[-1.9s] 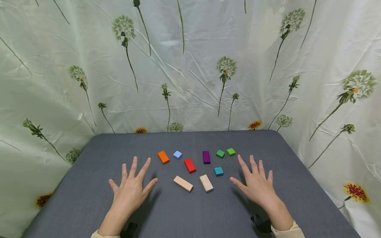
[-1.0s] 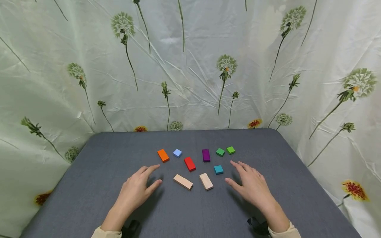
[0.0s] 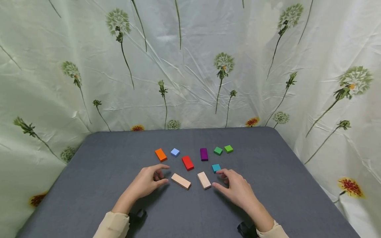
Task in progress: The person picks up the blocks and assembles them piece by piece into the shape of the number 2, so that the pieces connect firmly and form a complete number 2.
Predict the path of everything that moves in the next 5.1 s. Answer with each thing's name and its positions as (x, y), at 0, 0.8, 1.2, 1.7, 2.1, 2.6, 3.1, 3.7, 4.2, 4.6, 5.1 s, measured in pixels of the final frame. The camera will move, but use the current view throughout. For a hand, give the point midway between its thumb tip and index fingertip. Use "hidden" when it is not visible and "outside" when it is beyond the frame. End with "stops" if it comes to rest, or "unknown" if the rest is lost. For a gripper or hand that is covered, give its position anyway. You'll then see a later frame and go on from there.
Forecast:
long natural wooden block: (181, 181) (181, 181) (181, 181) (181, 181) (181, 181) (182, 181) (181, 181) (181, 182) (180, 185) (179, 191) (179, 195)
left hand: (167, 176) (170, 179) (170, 179) (171, 178) (172, 178) (172, 178) (173, 179) (171, 181) (170, 187) (169, 194) (168, 198)
right hand: (213, 181) (208, 185) (208, 186) stops

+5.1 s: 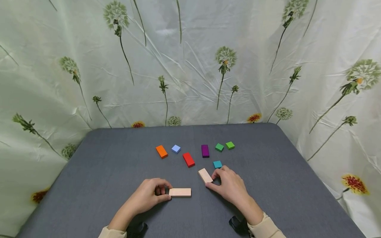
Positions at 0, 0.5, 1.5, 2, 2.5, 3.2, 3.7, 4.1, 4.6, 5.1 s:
short natural wooden block: (205, 176) (205, 176) (208, 178) (208, 182) (207, 185) (202, 190) (200, 191) stops
right hand: (208, 186) (208, 186) (214, 186) (214, 186) (213, 188) (208, 193) (206, 195) stops

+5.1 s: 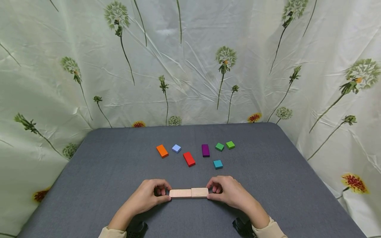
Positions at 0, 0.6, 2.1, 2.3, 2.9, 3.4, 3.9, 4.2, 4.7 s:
right hand: (206, 196) (206, 196) (197, 168) (195, 167) (190, 165) stops

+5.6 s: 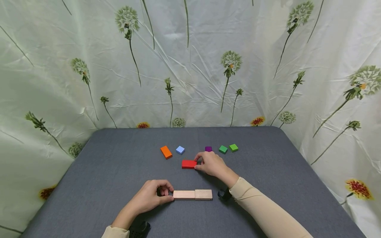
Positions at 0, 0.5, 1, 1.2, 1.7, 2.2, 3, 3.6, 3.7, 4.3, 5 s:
red rectangular block: (189, 164) (188, 168) (186, 172) (185, 173) (182, 177) (178, 181) stops
right hand: (193, 166) (192, 168) (189, 170) (188, 171) (185, 174) (182, 178) (181, 180) (181, 180) (181, 180) (181, 180) (183, 175)

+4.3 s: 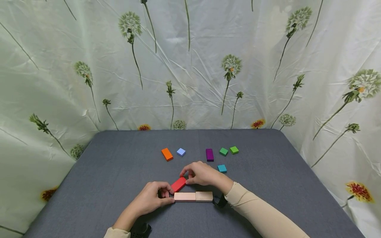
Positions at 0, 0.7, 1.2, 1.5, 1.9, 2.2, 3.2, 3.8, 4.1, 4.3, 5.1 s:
right hand: (181, 182) (184, 177) (190, 171) (193, 167) (200, 161) (203, 158) (210, 155) stops

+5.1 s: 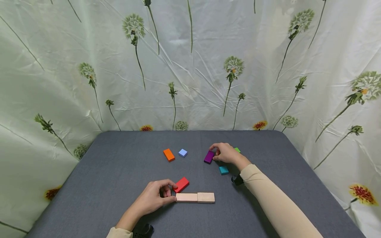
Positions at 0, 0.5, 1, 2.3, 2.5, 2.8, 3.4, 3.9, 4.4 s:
purple rectangular block: (210, 157) (209, 158) (208, 159) (203, 164) (202, 166) (200, 167) (196, 171) (194, 172) (192, 175)
right hand: (210, 155) (210, 156) (211, 158) (206, 163) (205, 164) (203, 165) (199, 168) (197, 170) (196, 172)

